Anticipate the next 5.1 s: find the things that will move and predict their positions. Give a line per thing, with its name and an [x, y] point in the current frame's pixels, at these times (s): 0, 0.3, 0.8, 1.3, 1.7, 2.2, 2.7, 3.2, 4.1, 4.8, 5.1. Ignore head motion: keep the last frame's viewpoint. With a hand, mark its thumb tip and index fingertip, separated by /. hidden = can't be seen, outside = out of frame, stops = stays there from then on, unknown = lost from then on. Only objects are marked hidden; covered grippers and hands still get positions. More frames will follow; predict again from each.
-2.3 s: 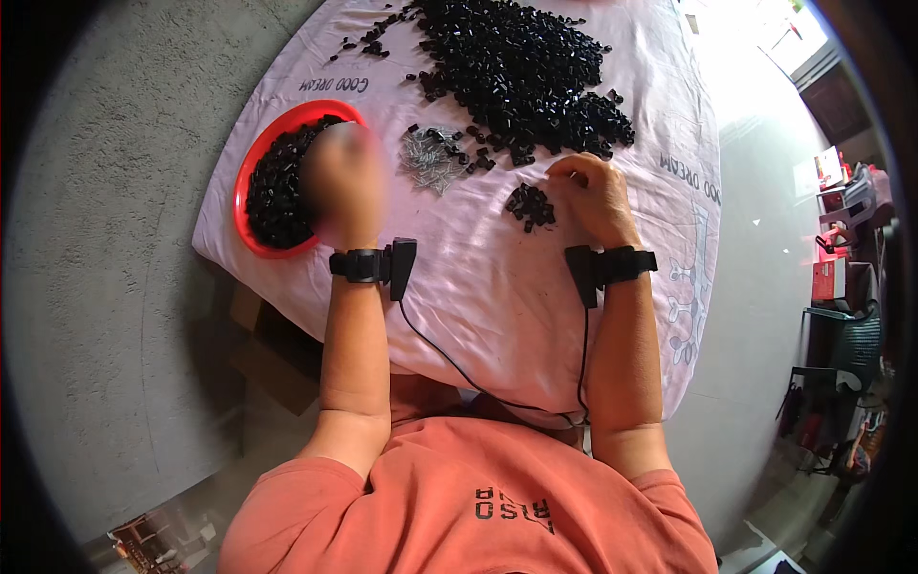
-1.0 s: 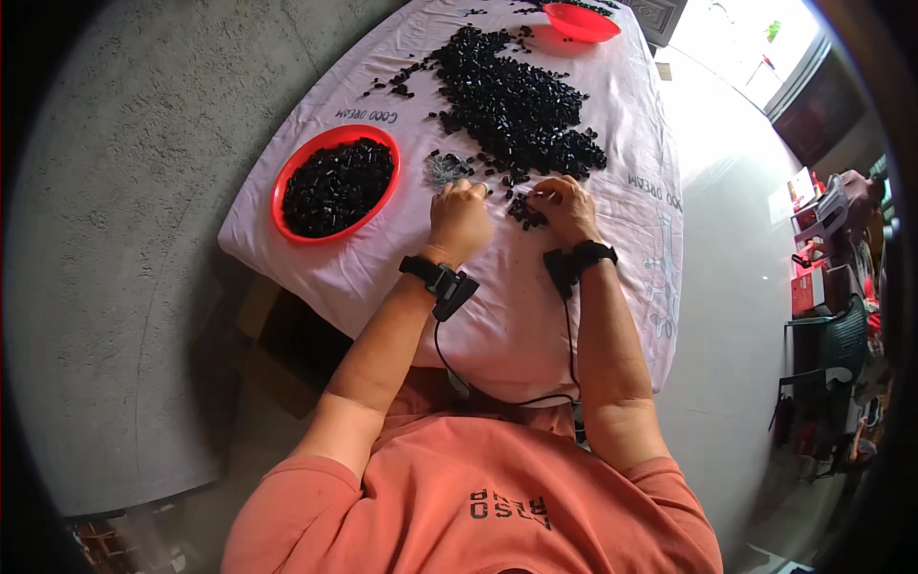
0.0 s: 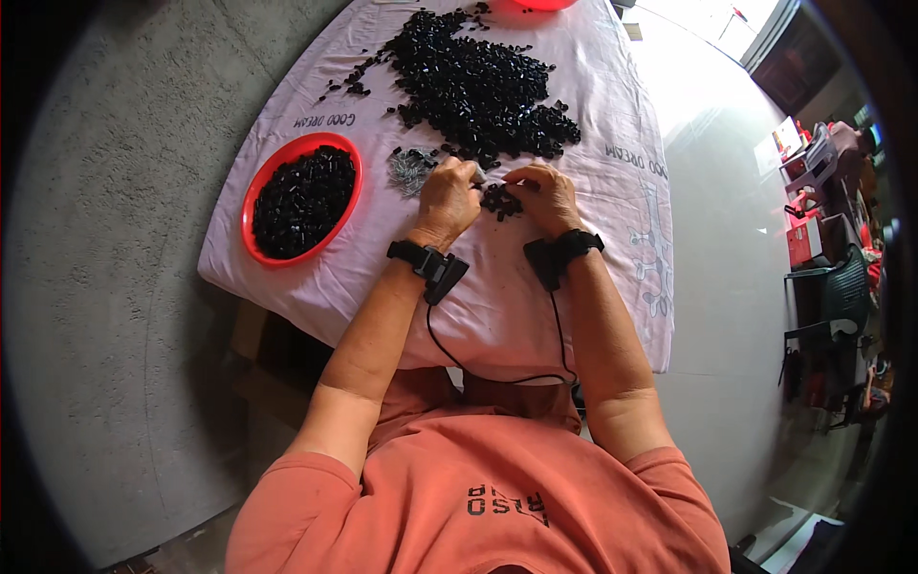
left hand: [472, 186]/[471, 177] [443, 176]/[441, 170] [446, 186]/[439, 181] [444, 193]/[441, 192] [456, 184]/[456, 182] [462, 174]/[466, 175] [464, 185]/[461, 179] [458, 179]/[459, 170] [471, 179]/[473, 171] stops
right hand: [511, 189]/[509, 178] [507, 185]/[507, 175] [491, 185]/[502, 179] [511, 169]/[507, 161] [487, 185]/[482, 175] [488, 186]/[486, 172] [504, 178]/[505, 166] [503, 179]/[500, 172] stops

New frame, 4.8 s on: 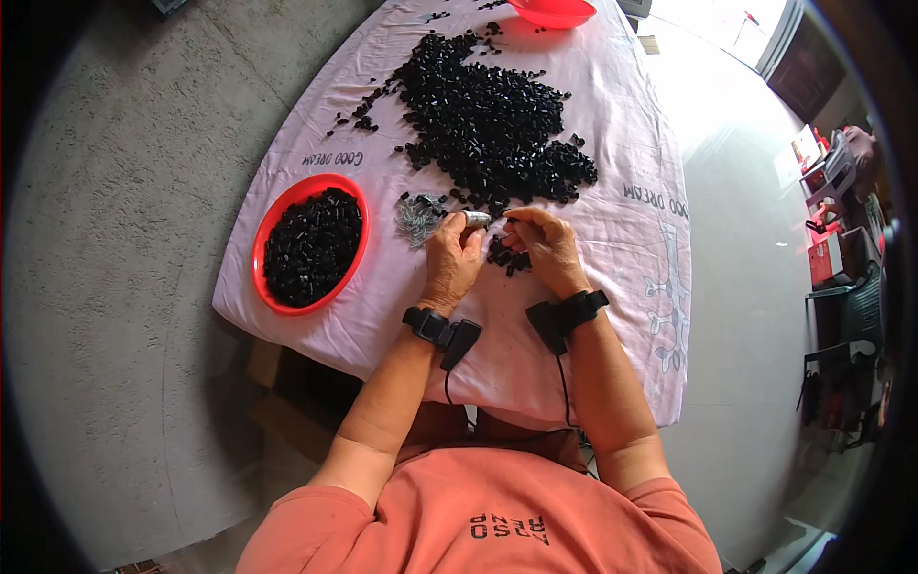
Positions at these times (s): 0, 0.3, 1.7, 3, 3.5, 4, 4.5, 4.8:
left hand: [480, 232]/[478, 225] [481, 232]/[481, 223] [416, 232]/[425, 229] [442, 233]/[441, 227] [454, 246]/[455, 227] [453, 238]/[462, 227] [485, 216]/[487, 213] [496, 216]/[497, 209]

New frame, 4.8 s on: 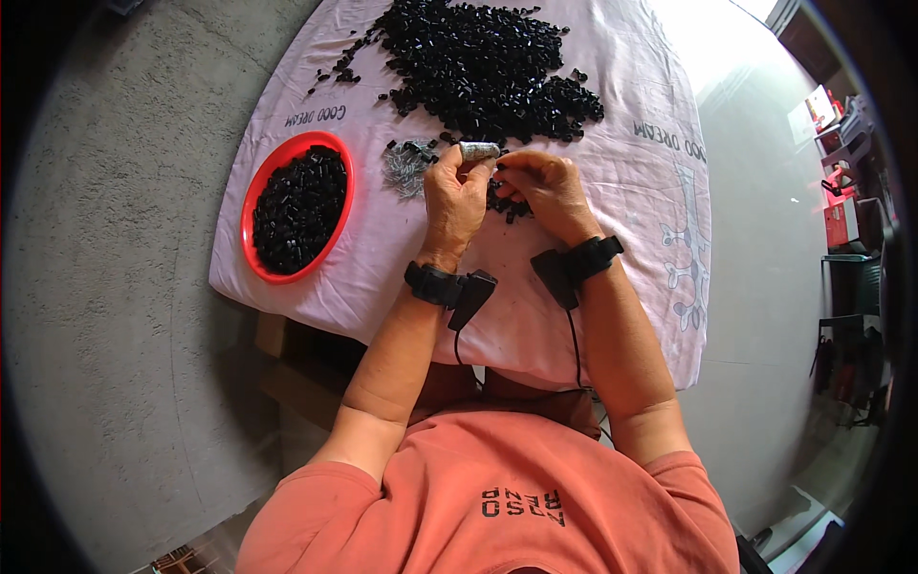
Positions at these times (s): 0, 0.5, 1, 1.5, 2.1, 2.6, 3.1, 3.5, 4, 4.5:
small black plastic piece: [501, 166] [503, 164] [505, 165] [507, 165] [517, 159] [523, 154] [518, 159] [512, 161] [507, 164] [502, 166]
left hand: [489, 158]/[490, 150] [494, 157]/[492, 152] [497, 157]/[494, 153] [501, 161]/[496, 154] [453, 153]/[453, 142] [475, 170]/[470, 156] [479, 171]/[472, 160] [478, 161]/[479, 151] stops
right hand: [503, 174]/[496, 165] [504, 174]/[497, 164] [506, 174]/[499, 165] [505, 171]/[502, 168] [519, 159]/[516, 161] [524, 155]/[520, 156] [518, 161]/[517, 162] [517, 164]/[516, 166] [513, 169]/[513, 166] [506, 171]/[503, 170]

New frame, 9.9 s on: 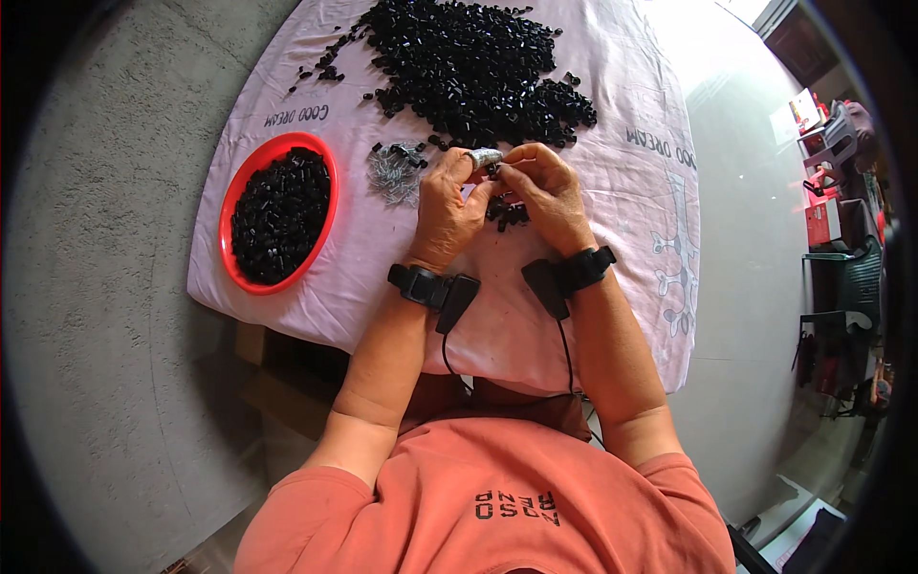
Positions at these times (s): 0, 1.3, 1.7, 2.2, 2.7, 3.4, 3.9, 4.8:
left hand: [493, 182]/[494, 159] [497, 183]/[497, 159] [491, 181]/[490, 159] [494, 181]/[495, 158] [494, 180]/[493, 157] [496, 181]/[499, 160] [495, 179]/[499, 159] [476, 168]/[470, 153]

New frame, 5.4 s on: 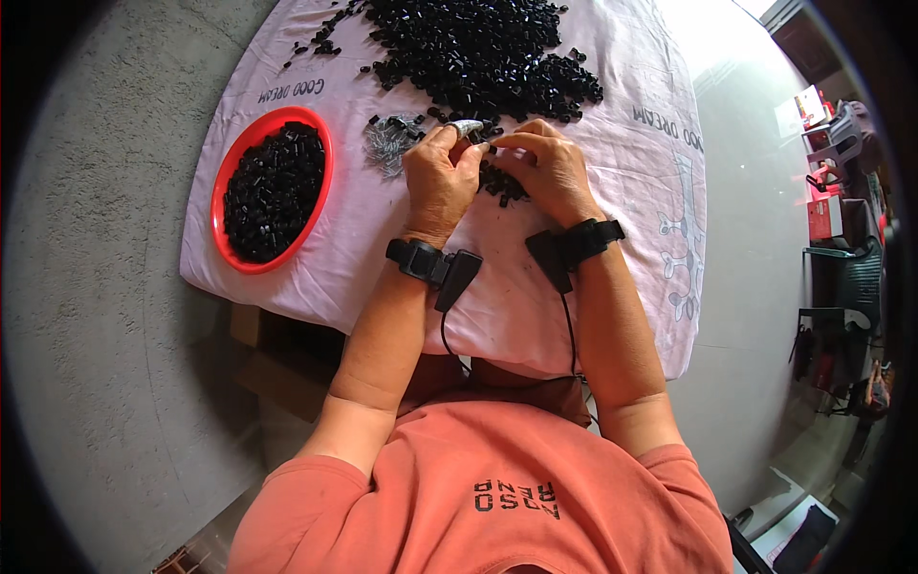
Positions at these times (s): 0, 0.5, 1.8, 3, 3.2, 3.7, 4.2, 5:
left hand: [479, 145]/[475, 131] [390, 125]/[379, 112] [431, 166]/[433, 157] [456, 160]/[466, 141] [464, 150]/[468, 137] [459, 127]/[465, 118] [440, 164]/[451, 149] [458, 139]/[462, 135]
right hand: [501, 159]/[497, 143] [510, 146]/[508, 139] [522, 133]/[516, 128] [518, 143]/[510, 128] [510, 141]/[507, 128] [510, 134]/[505, 132] [521, 126]/[514, 125] [513, 136]/[506, 136]

